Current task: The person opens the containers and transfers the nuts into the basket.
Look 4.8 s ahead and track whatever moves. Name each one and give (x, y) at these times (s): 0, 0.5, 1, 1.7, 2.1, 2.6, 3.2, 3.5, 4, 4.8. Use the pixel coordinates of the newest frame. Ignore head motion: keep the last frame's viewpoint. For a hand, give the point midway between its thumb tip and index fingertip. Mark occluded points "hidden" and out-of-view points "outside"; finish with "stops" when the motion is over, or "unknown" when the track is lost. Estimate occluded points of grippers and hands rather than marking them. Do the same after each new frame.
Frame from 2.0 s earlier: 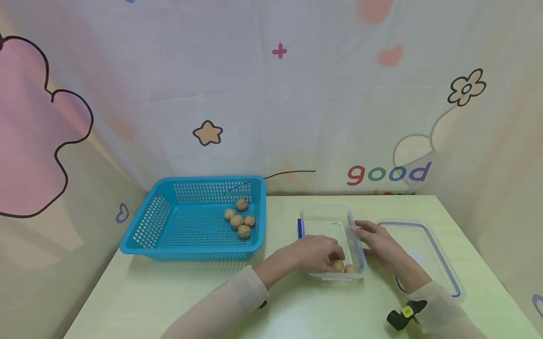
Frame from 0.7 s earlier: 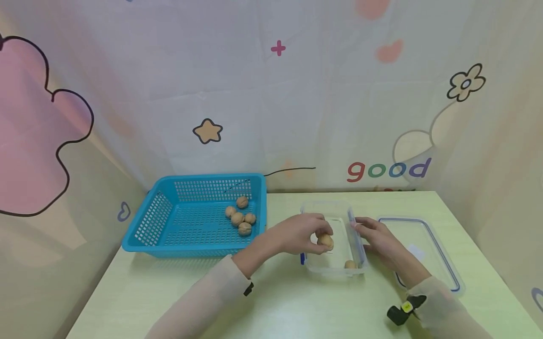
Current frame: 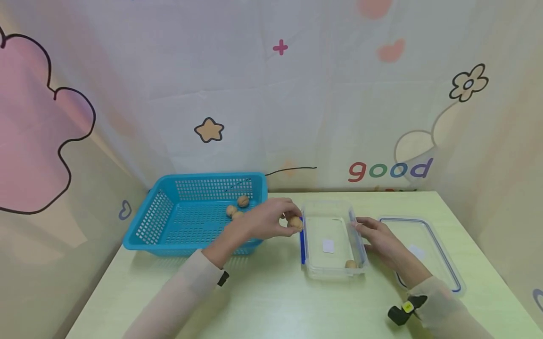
light brown walnut: (295, 224) (273, 214) (255, 205) (247, 202) (246, 204) (250, 206) stops
left hand: (301, 222) (279, 212) (263, 204) (255, 199) (254, 201) (254, 199) (279, 202) (295, 209) (322, 221) (349, 248)

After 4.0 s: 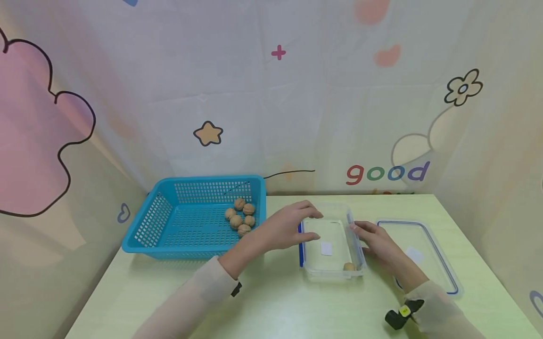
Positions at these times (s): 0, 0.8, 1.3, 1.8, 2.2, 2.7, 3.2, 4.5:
light brown walnut: (350, 267) (350, 267) (350, 267) (350, 267) (350, 267) (350, 267) (348, 266) (338, 251)
left hand: (320, 224) (347, 251) (351, 255) (350, 257) (348, 261) (348, 262) (347, 262) (339, 247)

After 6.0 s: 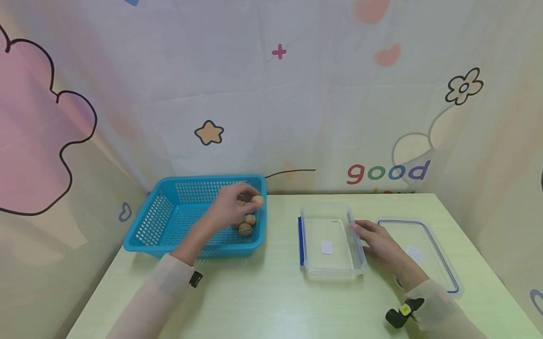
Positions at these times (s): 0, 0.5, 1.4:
light brown walnut: (257, 202) (243, 199) (242, 210)
left hand: (265, 199) (251, 196) (249, 196)

